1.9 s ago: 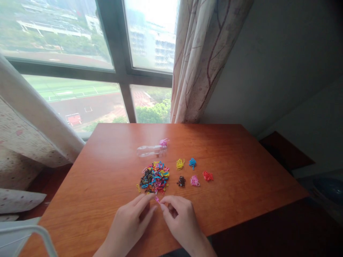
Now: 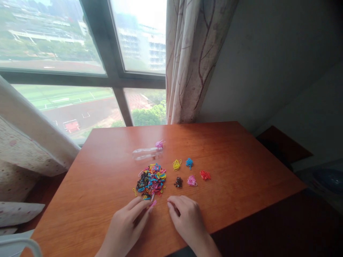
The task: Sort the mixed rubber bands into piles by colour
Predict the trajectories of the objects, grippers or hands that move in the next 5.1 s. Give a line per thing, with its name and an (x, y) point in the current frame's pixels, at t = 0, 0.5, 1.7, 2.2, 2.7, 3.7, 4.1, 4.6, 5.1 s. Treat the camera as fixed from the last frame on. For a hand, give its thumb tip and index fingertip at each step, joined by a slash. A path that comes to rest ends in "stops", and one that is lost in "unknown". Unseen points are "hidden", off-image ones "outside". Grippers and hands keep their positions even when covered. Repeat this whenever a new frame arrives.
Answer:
pink rubber band: (154, 203) (155, 207) (181, 186) (193, 182) hidden hidden hidden hidden hidden
yellow rubber band: hidden hidden hidden (145, 197) (146, 199) (151, 199) (151, 199) (152, 198) (154, 198)
left hand: (149, 209)/(154, 206) (150, 208)/(154, 206) (142, 202)/(145, 200) (141, 203)/(144, 199) (140, 204)/(144, 202) (145, 200)/(148, 199) (145, 199)/(147, 200) (146, 201)/(149, 200) (148, 202)/(150, 201)
right hand: (172, 203)/(167, 206) (172, 203)/(168, 207) (187, 188)/(184, 191) (197, 182)/(195, 184) (190, 189)/(186, 189) (162, 206)/(157, 197) (160, 199)/(155, 197) (157, 200)/(153, 198) (161, 198)/(158, 200)

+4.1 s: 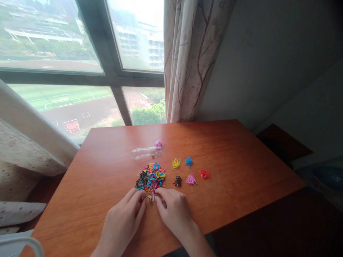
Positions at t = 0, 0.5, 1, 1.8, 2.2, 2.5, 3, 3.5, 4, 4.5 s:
yellow rubber band: (150, 198) (151, 197) (154, 197) (177, 163) hidden hidden hidden hidden hidden hidden
blue rubber band: hidden hidden hidden (150, 199) (150, 199) (166, 180) (192, 162) hidden hidden hidden
left hand: (144, 199)/(146, 199) (146, 200)/(148, 200) (147, 201)/(149, 201) (146, 203)/(148, 203) (146, 203)/(148, 203) (159, 182)/(161, 184) (189, 166)/(189, 162) (184, 164)/(183, 162) (147, 196)/(151, 197) (144, 208)/(146, 209)
right hand: (159, 198)/(154, 196) (156, 200)/(153, 197) (161, 198)/(157, 199) (181, 163)/(179, 166) (180, 170)/(178, 169) (172, 197)/(166, 195) (171, 201)/(164, 201) (171, 200)/(165, 201) (166, 204)/(163, 207) (156, 205)/(154, 209)

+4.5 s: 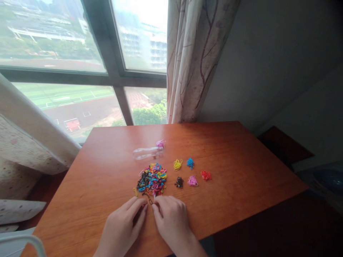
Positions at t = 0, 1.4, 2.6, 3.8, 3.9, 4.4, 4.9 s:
black rubber band: (150, 201) (180, 186) hidden hidden hidden hidden hidden
red rubber band: hidden hidden (158, 194) (208, 177) (208, 177) hidden hidden
left hand: (145, 208)/(147, 209) (145, 208)/(147, 208) (150, 205)/(152, 205) (150, 204)/(152, 204) (150, 205)/(152, 205) (150, 202)/(151, 201) (152, 200)/(153, 201)
right hand: (157, 206)/(155, 210) (186, 188)/(182, 189) (164, 197)/(161, 202) (212, 178)/(211, 179) (211, 178)/(210, 179) (182, 194)/(179, 196) (179, 199)/(176, 204)

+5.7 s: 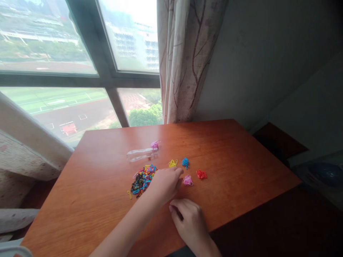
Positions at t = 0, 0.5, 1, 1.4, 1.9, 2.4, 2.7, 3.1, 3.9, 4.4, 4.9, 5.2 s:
black rubber band: (150, 200) (150, 200) (147, 200) (148, 202) (174, 185) hidden hidden hidden hidden hidden hidden hidden
red rubber band: hidden hidden hidden hidden hidden hidden hidden hidden (155, 198) (154, 202) (203, 176) (203, 175)
yellow rubber band: hidden hidden hidden hidden (157, 193) (157, 193) (157, 193) (156, 193) (150, 207) stops
left hand: (179, 179)/(181, 177) (143, 203)/(147, 201) (141, 205)/(146, 203) stops
right hand: (176, 206)/(170, 210) (167, 204)/(164, 206) (154, 203)/(151, 205) (158, 202)/(155, 206) (178, 185)/(178, 187) (167, 196)/(164, 200) (160, 198)/(159, 196) (159, 195)/(157, 195) (162, 198)/(157, 202) (160, 202)/(156, 206) (206, 178)/(205, 178) (208, 177)/(207, 176)

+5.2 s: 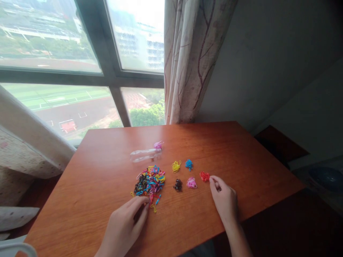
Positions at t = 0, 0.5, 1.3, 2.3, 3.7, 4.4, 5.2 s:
blue rubber band: (157, 202) (157, 202) (161, 198) hidden (191, 170) hidden hidden
yellow rubber band: (154, 208) (154, 208) hidden hidden (151, 207) (178, 168) hidden
left hand: (145, 207)/(150, 205) (148, 207)/(151, 205) (153, 201)/(156, 205) unknown
right hand: (212, 179)/(210, 179) (182, 196)/(178, 197) (175, 202)/(169, 205) (176, 203)/(169, 205) (159, 213)/(156, 218) (182, 169)/(180, 172) (173, 202)/(168, 207)

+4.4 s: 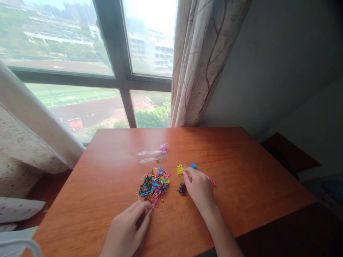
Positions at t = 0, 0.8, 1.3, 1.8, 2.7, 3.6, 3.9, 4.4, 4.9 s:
blue rubber band: hidden hidden hidden hidden (155, 198) (186, 174) (194, 168) hidden hidden
left hand: (149, 212)/(153, 212) (150, 211)/(153, 210) (150, 207)/(153, 206) (151, 208)/(156, 205) (151, 202)/(154, 202) unknown
right hand: (187, 172)/(185, 175) (177, 205)/(173, 210) (177, 208)/(172, 214) (177, 208)/(172, 213) (176, 208)/(172, 213) (177, 209)/(171, 210) (177, 209)/(172, 213) (171, 205)/(167, 208) (166, 202)/(162, 207)

